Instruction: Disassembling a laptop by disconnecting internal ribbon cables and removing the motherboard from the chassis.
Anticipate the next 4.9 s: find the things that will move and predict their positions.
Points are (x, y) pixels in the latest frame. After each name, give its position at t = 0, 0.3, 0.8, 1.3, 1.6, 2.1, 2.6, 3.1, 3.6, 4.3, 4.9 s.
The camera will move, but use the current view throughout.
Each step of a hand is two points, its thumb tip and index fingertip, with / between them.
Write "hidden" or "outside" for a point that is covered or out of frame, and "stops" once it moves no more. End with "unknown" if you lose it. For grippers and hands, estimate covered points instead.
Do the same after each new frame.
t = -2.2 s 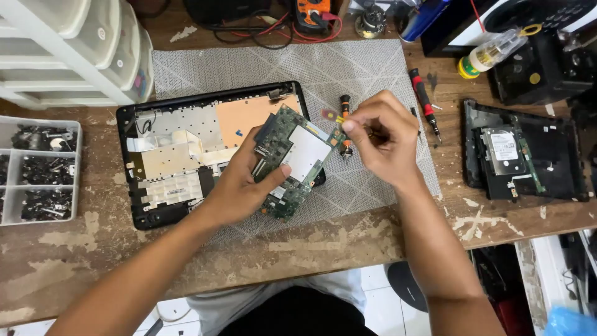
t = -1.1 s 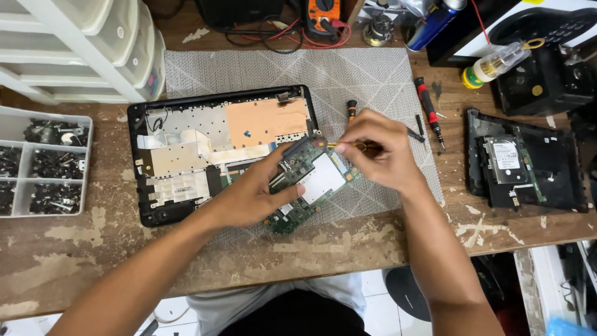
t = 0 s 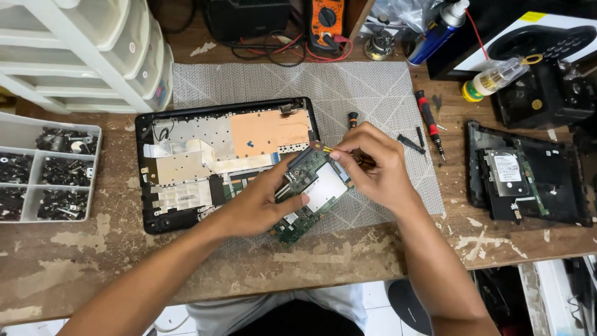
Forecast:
green laptop motherboard: (312, 191) (313, 197) (309, 191) (310, 205) (308, 205) (303, 199) (305, 201) (308, 197) (302, 194) (303, 190) (294, 157)
small yellow-handled brush: (336, 153) (331, 154) (338, 156) (329, 164) (331, 161) (342, 154) (328, 169) (329, 166) (319, 176) (321, 172) (344, 152)
left hand: (305, 197)/(313, 159) (307, 202)/(319, 164) (301, 193)/(307, 156) (304, 200)/(315, 163) (300, 203)/(316, 168) (288, 200)/(296, 162) (298, 194)/(308, 164) (302, 198)/(312, 163) (296, 198)/(307, 154) (293, 198)/(309, 155) (284, 171)/(275, 129)
right hand: (334, 150)/(332, 153) (328, 152)/(328, 155) (338, 157)/(335, 157) (333, 159)/(319, 169) (336, 160)/(328, 168) (341, 152)/(340, 155) (332, 169)/(328, 173) (330, 165)/(326, 169) (318, 176)/(317, 181) (320, 171)/(319, 176) (344, 147)/(344, 147)

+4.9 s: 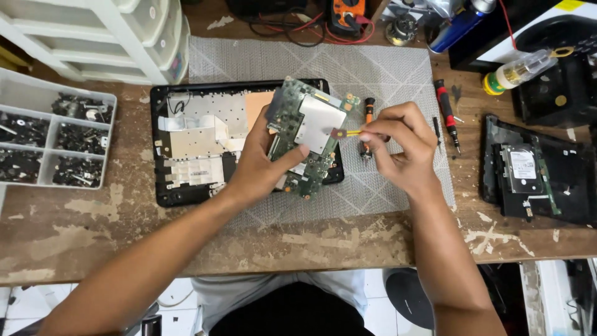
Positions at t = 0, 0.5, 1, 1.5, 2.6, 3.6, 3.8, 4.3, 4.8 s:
green laptop motherboard: (309, 136) (285, 128) (279, 129) (277, 130) (294, 135) (289, 133) (289, 131) (285, 129) (285, 128)
small yellow-handled brush: (360, 133) (328, 141) (319, 146) (318, 142) (318, 156) (348, 134) (345, 135) (333, 153) (333, 155)
left hand: (298, 150)/(291, 107) (293, 135)/(278, 111) (291, 145)/(266, 117) (288, 144)/(260, 114) (287, 134)/(290, 155) (297, 140)/(289, 141) (291, 137)/(283, 139) (281, 131)/(270, 137) (287, 131)/(286, 137)
right hand: (360, 129)/(361, 128) (326, 141)/(328, 147) (320, 147)/(324, 156) (316, 142)/(323, 154) (318, 154)/(317, 157) (350, 129)/(350, 129) (346, 130)/(347, 131) (329, 149)/(331, 151) (330, 151)/(333, 154)

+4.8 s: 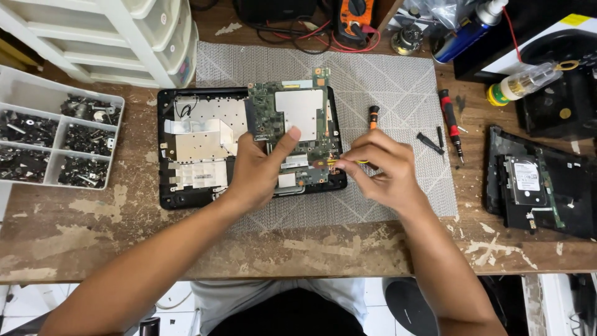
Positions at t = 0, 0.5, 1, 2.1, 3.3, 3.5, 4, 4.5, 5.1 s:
green laptop motherboard: (293, 133) (290, 132) (290, 131) (282, 131) (281, 127) (280, 127) (306, 147) (288, 141) (295, 148)
small yellow-handled brush: (340, 162) (332, 166) (331, 165) (327, 173) (356, 150) (345, 161) (370, 136) (345, 158) (347, 156)
left hand: (296, 137)/(294, 143) (289, 130)/(280, 153) (293, 131)/(282, 160) (286, 121)/(282, 137) (290, 125)/(279, 148) (294, 130)/(282, 153) (304, 156)/(291, 180) (290, 131)/(283, 156) (300, 144)/(294, 162)
right hand: (337, 158)/(340, 162) (326, 163)/(329, 165) (326, 163)/(329, 166) (324, 169)/(327, 173) (356, 145)/(359, 148) (339, 159)/(347, 159) (370, 128)/(372, 132) (338, 157)/(346, 157) (345, 155)/(348, 156)

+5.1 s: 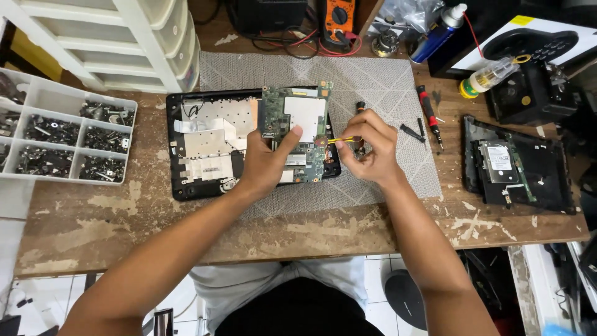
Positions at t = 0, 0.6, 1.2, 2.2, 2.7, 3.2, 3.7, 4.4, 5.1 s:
green laptop motherboard: (295, 133) (302, 139) (301, 138) (312, 137) (312, 147) (308, 149) (308, 152) (318, 156) (318, 170)
small yellow-handled brush: (340, 140) (352, 138) (367, 120) (371, 115) (352, 120) (345, 114) (360, 116) (370, 120) (354, 135)
left hand: (299, 129)/(294, 146) (304, 137)/(298, 150) (304, 136)/(299, 148) (315, 141)/(315, 140) (308, 152)/(314, 141) (304, 153)/(311, 139) (301, 155)/(307, 143) (315, 153)/(319, 123) (307, 161)/(319, 135)
right hand: (338, 139)/(341, 140) (347, 135)/(349, 134) (367, 115)/(367, 116) (371, 113)/(369, 110) (354, 117)/(352, 117) (346, 112)/(345, 114) (358, 114)/(363, 105) (372, 116)/(367, 115) (354, 134)/(354, 134)

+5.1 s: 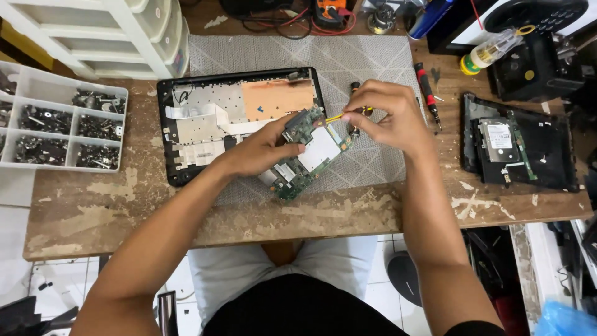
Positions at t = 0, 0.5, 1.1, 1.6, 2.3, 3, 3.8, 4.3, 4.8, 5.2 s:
small yellow-handled brush: (341, 116) (336, 108) (340, 117) (331, 119) (331, 109) (325, 120) (321, 124) stops
left hand: (295, 144)/(307, 117) (307, 150)/(311, 119) (310, 156)/(315, 125) (300, 151)/(314, 128) (301, 144)/(313, 118) (301, 144)/(311, 118) (301, 147)/(309, 122) (307, 153)/(308, 118) (307, 150)/(308, 113) (302, 154)/(312, 122)
right hand: (342, 114)/(341, 115) (332, 114)/(337, 108) (338, 120)/(342, 117) (325, 123)/(332, 120) (329, 110)/(336, 111) (322, 120)/(326, 121) (319, 126)/(325, 128) (321, 121)/(330, 125) (323, 117)/(331, 121) (318, 122)/(326, 125)

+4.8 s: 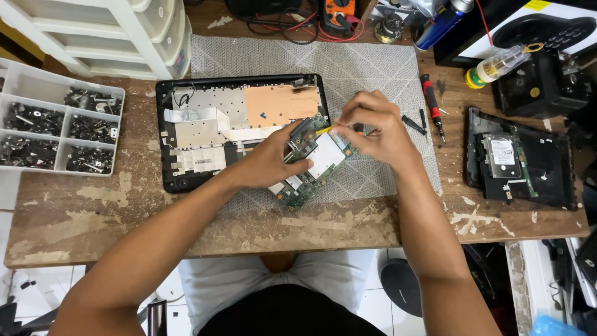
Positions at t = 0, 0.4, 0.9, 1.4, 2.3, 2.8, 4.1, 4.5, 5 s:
green laptop motherboard: (310, 162) (309, 166) (313, 168) (317, 169) (328, 180) (302, 137) (306, 153) (312, 163) (311, 165)
small yellow-handled brush: (330, 129) (327, 131) (331, 132) (357, 111) (342, 109) (346, 105) (344, 119) (352, 116) (351, 120)
left hand: (313, 162)/(315, 122) (308, 165)/(319, 132) (309, 166)/(323, 135) (312, 167)/(321, 136) (329, 187)/(336, 148) (303, 139)/(302, 107) (304, 153)/(312, 122) (312, 160)/(324, 127) (310, 162)/(323, 129)
right hand: (331, 128)/(340, 133) (326, 133)/(334, 136) (329, 133)/(338, 135) (351, 109)/(358, 112) (344, 108)/(350, 113) (346, 102)/(351, 107) (343, 117)/(351, 123) (348, 112)/(355, 118) (348, 118)/(356, 120)

